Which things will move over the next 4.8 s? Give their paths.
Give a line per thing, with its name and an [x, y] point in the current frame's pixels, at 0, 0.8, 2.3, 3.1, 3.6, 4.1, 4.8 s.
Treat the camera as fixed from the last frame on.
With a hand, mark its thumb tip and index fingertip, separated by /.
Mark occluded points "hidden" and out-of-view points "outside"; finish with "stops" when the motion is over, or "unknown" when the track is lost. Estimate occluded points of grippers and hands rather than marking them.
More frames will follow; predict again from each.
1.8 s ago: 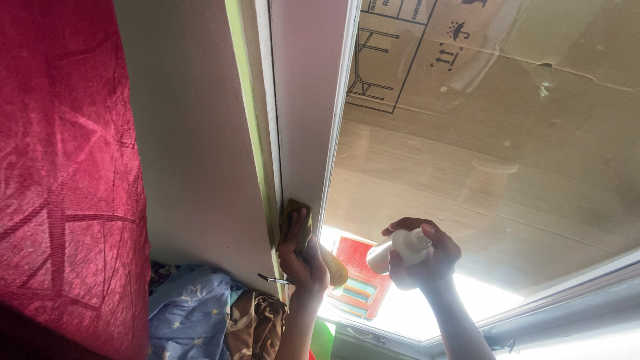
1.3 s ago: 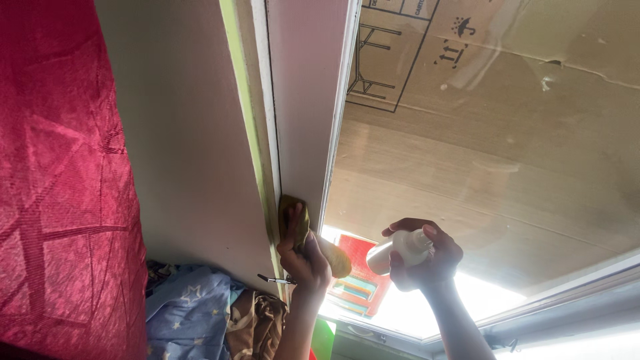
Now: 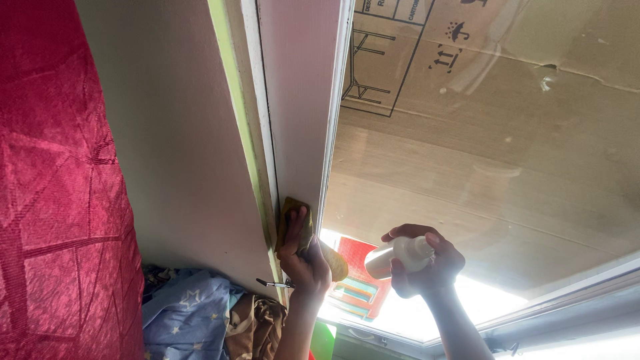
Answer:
yellow cleaning cloth: [311, 238] [312, 222] [313, 242] [312, 249] [311, 251] [312, 256] [315, 232]
left hand: [310, 232]/[309, 214] [311, 217]/[307, 197] [314, 236]/[313, 221] [311, 238]/[308, 223] [310, 244]/[307, 225] [307, 251]/[305, 231] [315, 229]/[310, 211]
right hand: [394, 254]/[427, 239] [405, 248]/[448, 236] [394, 246]/[434, 232] [392, 250]/[433, 231] stops

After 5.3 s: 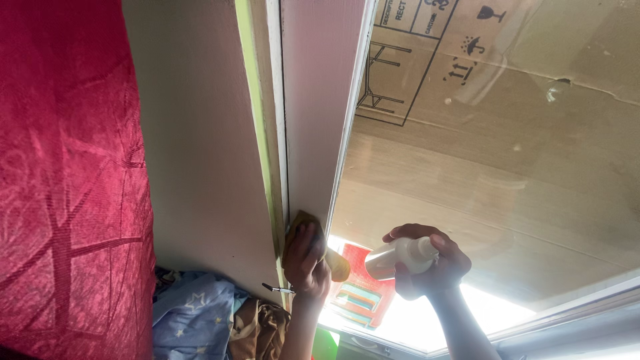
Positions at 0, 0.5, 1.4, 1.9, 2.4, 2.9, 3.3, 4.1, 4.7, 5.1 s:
yellow cleaning cloth: [322, 248] [316, 236] [312, 264] [330, 311] [337, 334] [362, 327] [367, 321] [336, 331] [302, 335] [295, 332]
white spray bottle: [400, 257] [395, 249] [392, 243] [365, 325] [374, 352] [402, 343] [412, 340] [373, 328] [342, 314] [327, 303]
left hand: [323, 241]/[322, 239] [315, 246]/[308, 234] [324, 260]/[320, 248] [323, 308]/[321, 300] [339, 325]/[333, 314] [356, 335]/[349, 326] [353, 323]/[351, 315] [337, 340]/[339, 330] [304, 334]/[306, 327] [300, 330]/[301, 324]
right hand: [399, 258]/[429, 243] [394, 249]/[431, 226] [388, 248]/[424, 228] [358, 305]/[364, 276] [351, 329]/[354, 313] [388, 325]/[392, 319] [405, 311]/[406, 306] [352, 317]/[362, 296] [327, 314]/[341, 282] [316, 298]/[317, 273]

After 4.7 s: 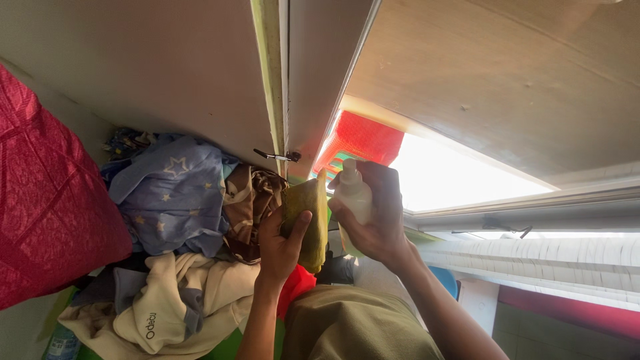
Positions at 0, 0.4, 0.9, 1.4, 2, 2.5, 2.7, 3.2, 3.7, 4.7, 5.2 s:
yellow cleaning cloth: [305, 215] [298, 212] [295, 212] [293, 212] [295, 212] [294, 208] [303, 185] [323, 171] [319, 160] [315, 156] [323, 155]
white spray bottle: [352, 203] [333, 188] [331, 165] [326, 165] [323, 178] [324, 180] [336, 182] [362, 187] [372, 191] [431, 160] [443, 143]
left hand: [307, 215]/[309, 206] [302, 211]/[304, 203] [299, 209]/[301, 199] [296, 209]/[301, 203] [298, 208]/[300, 199] [295, 203]/[296, 194] [300, 186]/[308, 193] [311, 169]/[322, 174] [303, 155]/[312, 162] [302, 146]/[305, 143] [310, 141]/[306, 134]
right hand: [334, 201]/[353, 165] [320, 182]/[320, 153] [319, 153]/[320, 131] [315, 158]/[318, 137] [310, 172]/[312, 153] [311, 173]/[320, 156] [321, 175]/[333, 157] [344, 183]/[359, 163] [350, 184]/[370, 166] [418, 148]/[450, 149] [430, 128]/[487, 118]

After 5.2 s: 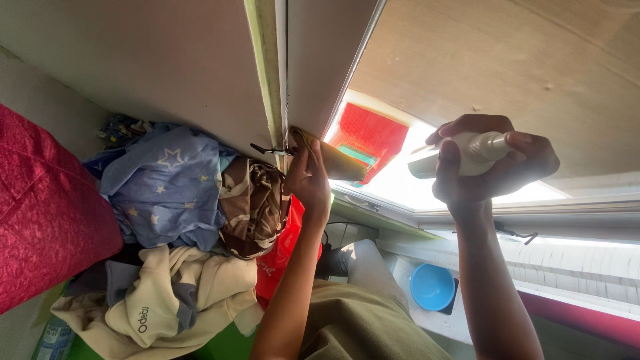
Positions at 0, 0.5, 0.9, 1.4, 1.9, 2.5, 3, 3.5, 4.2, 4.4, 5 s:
yellow cleaning cloth: [328, 158] [307, 161] [326, 173] [323, 174] [326, 172] [323, 169] [322, 169] [323, 170] [321, 158] [324, 150] [324, 144]
left hand: [316, 144]/[311, 135] [300, 150]/[296, 143] [309, 151]/[306, 141] [316, 157]/[308, 146] [311, 153]/[311, 142] [312, 153]/[309, 139] [313, 154]/[307, 138] [314, 154]/[310, 139] [302, 138]/[301, 126] [307, 131]/[307, 118] [314, 131]/[300, 118]
right hand: [445, 139]/[505, 133] [441, 135]/[494, 129] [436, 132]/[489, 126] [437, 132]/[490, 126] [434, 139]/[485, 133] [436, 139]/[486, 131] [437, 139]/[487, 132] [438, 141]/[487, 137] [435, 144]/[489, 140] [438, 140]/[491, 135] [441, 143]/[493, 136]

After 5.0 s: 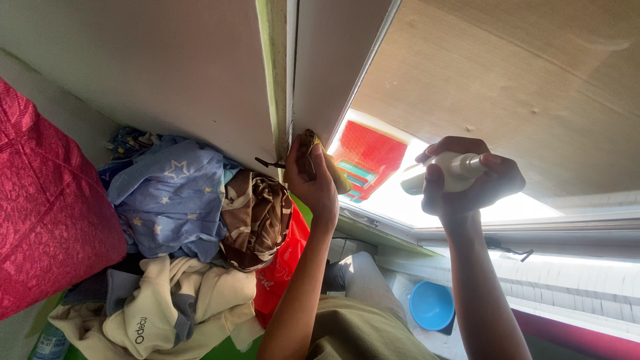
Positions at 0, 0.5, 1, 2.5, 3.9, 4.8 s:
yellow cleaning cloth: [325, 162] [324, 163] [324, 165] [314, 163] [325, 175] [328, 170]
left hand: [316, 149]/[303, 138] [318, 152]/[311, 143] [318, 152]/[311, 143] [302, 149]/[298, 144] [334, 163]/[334, 153] [327, 158]/[320, 148]

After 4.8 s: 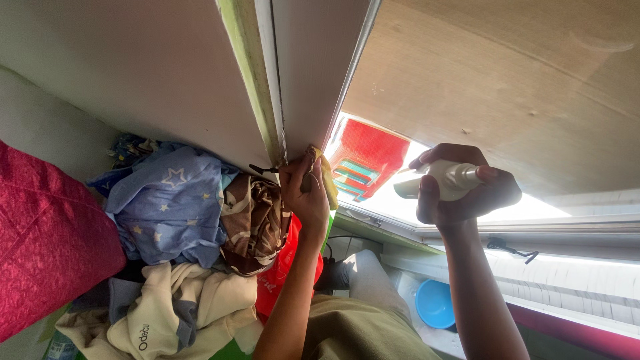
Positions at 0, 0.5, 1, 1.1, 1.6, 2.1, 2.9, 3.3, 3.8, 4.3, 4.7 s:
yellow cleaning cloth: [321, 175] [321, 178] [325, 182] [328, 183] [308, 166] [307, 167] [281, 205] stops
white spray bottle: [438, 181] [435, 181] [432, 183] [431, 183] [438, 185] [425, 190] [318, 245] [320, 252] [327, 247] [377, 226] [331, 226]
left hand: [320, 163]/[312, 153] [319, 166]/[314, 158] [322, 173]/[322, 169] [322, 174]/[321, 169] [299, 149]/[291, 144] [300, 153]/[292, 146] [269, 191]/[267, 180] [268, 197]/[266, 187] [268, 197]/[268, 188] [268, 196]/[267, 186] [267, 199]/[263, 187]
right hand: [425, 170]/[472, 166] [421, 173]/[471, 167] [417, 171]/[463, 169] [414, 174]/[462, 166] [421, 174]/[469, 169] [411, 174]/[456, 174] [311, 214]/[324, 170] [316, 221]/[316, 199] [339, 214]/[333, 173] [366, 226]/[375, 194] [315, 215]/[330, 203]

